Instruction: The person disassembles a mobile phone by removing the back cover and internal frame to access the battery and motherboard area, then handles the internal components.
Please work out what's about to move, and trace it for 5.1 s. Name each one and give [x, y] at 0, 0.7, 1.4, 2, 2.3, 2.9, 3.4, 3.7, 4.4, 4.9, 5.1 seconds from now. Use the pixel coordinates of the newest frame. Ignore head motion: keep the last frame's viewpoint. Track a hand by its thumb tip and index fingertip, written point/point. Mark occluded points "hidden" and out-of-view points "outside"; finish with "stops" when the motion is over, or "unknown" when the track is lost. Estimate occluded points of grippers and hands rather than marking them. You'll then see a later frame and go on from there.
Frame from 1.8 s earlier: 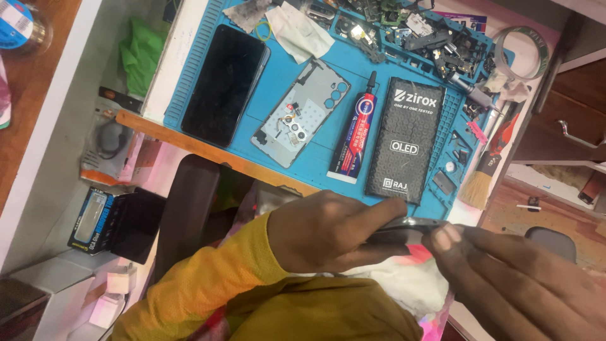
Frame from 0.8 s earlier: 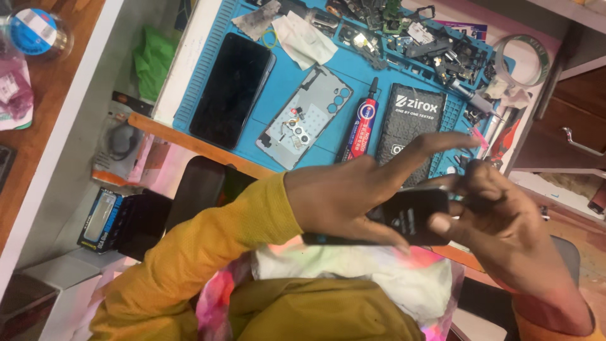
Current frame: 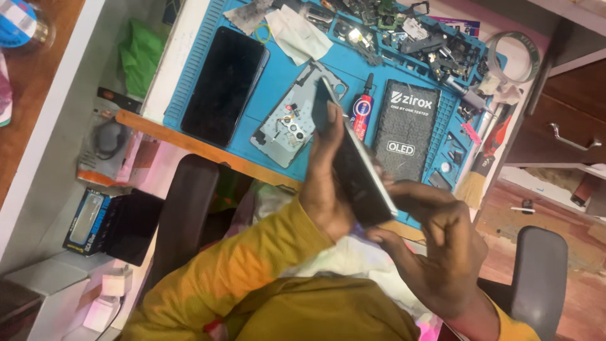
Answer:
smartphone with black printed screen: [353, 156] [332, 141] [330, 138] [323, 143] [324, 144] [329, 153] [327, 150] [330, 149] [333, 150] stops
small dark pry pick: [430, 201] [390, 199] [393, 195] [392, 194] [391, 194] [391, 195] [392, 196] [393, 197] [391, 191] stops
left hand: [334, 117]/[349, 124] [348, 123]/[324, 97] [344, 121]/[312, 93] [348, 130]/[301, 98] [348, 134]/[304, 99] [359, 144]/[312, 110] [358, 142]/[316, 105] [363, 140]/[320, 105] [371, 149]/[324, 111] [376, 156]/[328, 113] [373, 154]/[328, 114]
right hand: [380, 227]/[425, 216] [403, 204]/[408, 189] [397, 203]/[408, 201] [392, 196]/[401, 194] [397, 204]/[406, 196] [390, 208]/[403, 206] [396, 212]/[400, 203] [405, 204]/[409, 189] [391, 199]/[399, 191] [393, 195]/[399, 181] [401, 198]/[406, 185]

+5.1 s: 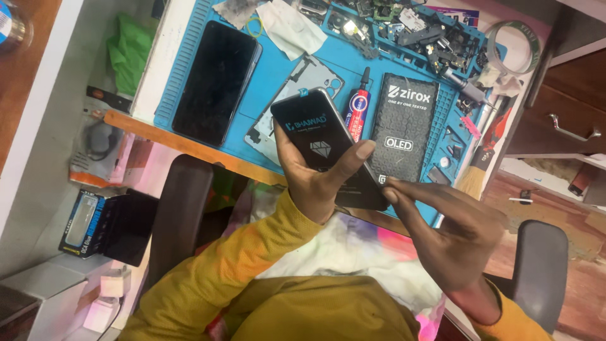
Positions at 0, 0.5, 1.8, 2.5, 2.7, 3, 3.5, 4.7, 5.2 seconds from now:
smartphone with black printed screen: [329, 151] [337, 156] [346, 169] [338, 168] [337, 169] [342, 174] [354, 178] [359, 186] [354, 183]
small dark pry pick: [385, 186] [385, 171] [398, 167] [387, 170] [384, 171] [379, 173] hidden hidden [395, 180]
left hand: [367, 152]/[320, 111] [359, 147]/[318, 105] [361, 157]/[340, 120] [368, 168]/[336, 131] [367, 170]/[334, 133] [365, 170]/[338, 131] [378, 181]/[356, 137] [386, 193]/[354, 147] [374, 178]/[346, 136]
right hand: [396, 195]/[401, 182] [393, 181]/[399, 161] [411, 176]/[419, 155] [375, 182]/[389, 173] [376, 170]/[390, 166] [398, 188]/[401, 172] [393, 195]/[410, 192] [400, 184]/[419, 178] [405, 185]/[421, 161]

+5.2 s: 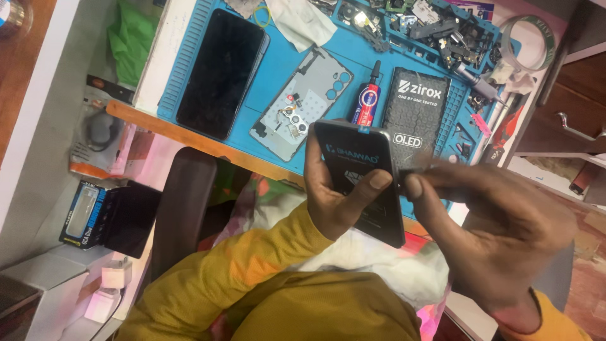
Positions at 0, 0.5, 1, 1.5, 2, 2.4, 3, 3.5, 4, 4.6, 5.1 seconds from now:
smartphone with black printed screen: [361, 180] [360, 177] [372, 182] [379, 187] [385, 189] [386, 193] [385, 193] [388, 193] [378, 186] stops
small dark pry pick: [404, 177] [413, 188] [420, 198] hidden hidden hidden hidden hidden [418, 189] [424, 162] [416, 174]
left hand: [382, 176]/[353, 131] [382, 175]/[356, 134] [396, 189]/[373, 144] [400, 199]/[383, 151] [409, 204]/[394, 149] [408, 213]/[395, 156] [408, 211]/[395, 155] [410, 215]/[399, 156] [402, 194]/[395, 143] [390, 174]/[380, 131] [395, 181]/[383, 135]
right hand: [415, 182]/[432, 158] [403, 194]/[404, 172] [407, 196]/[413, 178] [413, 191]/[414, 167] [423, 189]/[424, 178] [428, 197]/[432, 195] [421, 191]/[415, 174] [428, 186]/[421, 180] [421, 176]/[409, 167] [437, 162]/[438, 143] [427, 175]/[437, 158]

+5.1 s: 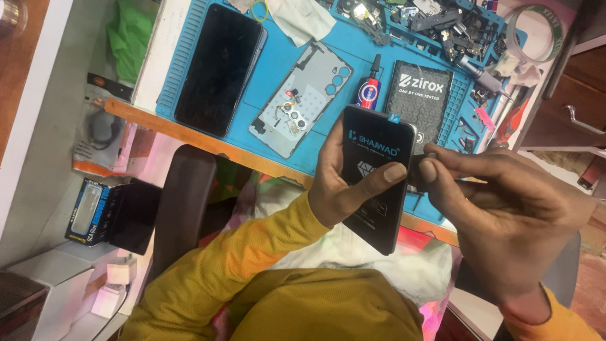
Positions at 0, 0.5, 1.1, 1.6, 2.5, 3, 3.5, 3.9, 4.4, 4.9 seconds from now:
smartphone with black printed screen: [377, 177] [379, 177] [375, 178] [374, 179] [381, 189] [387, 190] [388, 192] [401, 197] [406, 204] [329, 162]
small dark pry pick: [419, 168] [421, 174] [422, 174] [423, 173] [427, 180] [451, 169] [459, 208] [463, 181] [467, 156] [469, 138]
left hand: [397, 175]/[384, 128] [401, 180]/[385, 131] [399, 183]/[383, 137] [401, 187]/[381, 142] [397, 192]/[386, 144] [414, 215]/[386, 163] [420, 233]/[373, 164] [413, 237]/[392, 159] [413, 236]/[406, 156] [338, 149]/[354, 68]
right hand: [430, 168]/[441, 151] [426, 174]/[441, 167] [425, 179]/[442, 174] [437, 174]/[441, 162] [447, 179]/[456, 164] [424, 170]/[445, 164] [469, 197]/[481, 193] [481, 232]/[480, 205] [446, 226]/[441, 192] [479, 125]/[477, 111]

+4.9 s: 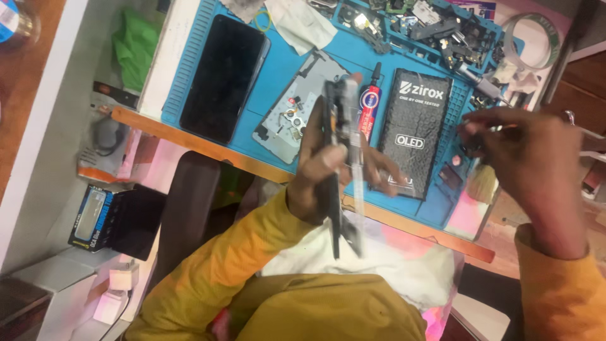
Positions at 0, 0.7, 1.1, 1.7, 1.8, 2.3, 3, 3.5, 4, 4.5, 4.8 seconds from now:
smartphone with black printed screen: [335, 166] [331, 171] [313, 166] [356, 168] [382, 167] [426, 131] [423, 138] [320, 133] stops
silver phone midframe: [354, 166] [361, 173] [422, 140] [452, 153] [463, 149] [557, 122] [489, 135] [298, 82] [180, 88] [214, 96] [249, 117]
small dark pry pick: [471, 142] [462, 134] stops
red glue tube: [368, 106] [368, 106] [368, 106] hidden hidden hidden [357, 112] [340, 97] stops
left hand: [343, 153]/[358, 75] [345, 161]/[355, 84] [297, 145]/[347, 67] [314, 121]/[388, 73] [341, 113]/[399, 70] [415, 112]/[409, 93] [428, 132]/[403, 92] [241, 71]/[260, 59] [117, 53]/[134, 8] [180, 63]/[191, 10] [236, 89]/[241, 36]
right hand: [480, 130]/[478, 116] [360, 230]/[359, 165] [442, 174]/[425, 173] [396, 215]/[434, 186] [414, 205]/[451, 180] [498, 144]/[537, 147] [509, 167]/[475, 165] [372, 92]/[345, 96] [287, 134]/[273, 121] [292, 105]/[290, 93] [317, 49]/[317, 67]

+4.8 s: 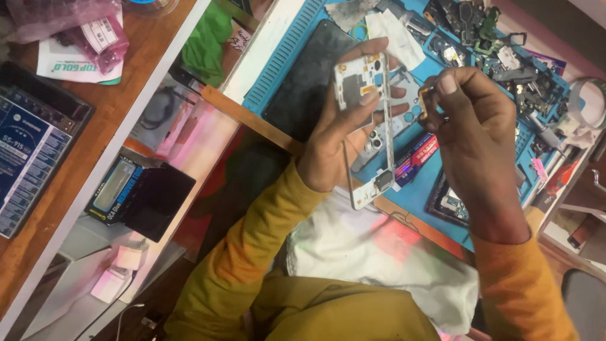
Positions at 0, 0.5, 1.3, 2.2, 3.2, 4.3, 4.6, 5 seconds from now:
silver phone midframe: [365, 130] [370, 131] [372, 137] [378, 143] [382, 146] [358, 134] [337, 133] [360, 146]
small button with orange flex cable: [424, 102] [409, 109] [385, 118] [386, 127] [387, 126] hidden hidden hidden
left hand: [371, 102]/[376, 51] [395, 122]/[389, 69] [372, 119]/[382, 74] [379, 131]/[387, 83] [380, 139]/[391, 87] [332, 88]/[357, 48] [296, 77]/[346, 48] [334, 105]/[376, 70]
right hand: [450, 80]/[439, 96] [424, 111]/[417, 101] [392, 126]/[405, 114] [392, 129]/[397, 113] [393, 125]/[401, 112] [409, 125]/[412, 114] [394, 139]/[395, 129] [374, 128]/[374, 117]

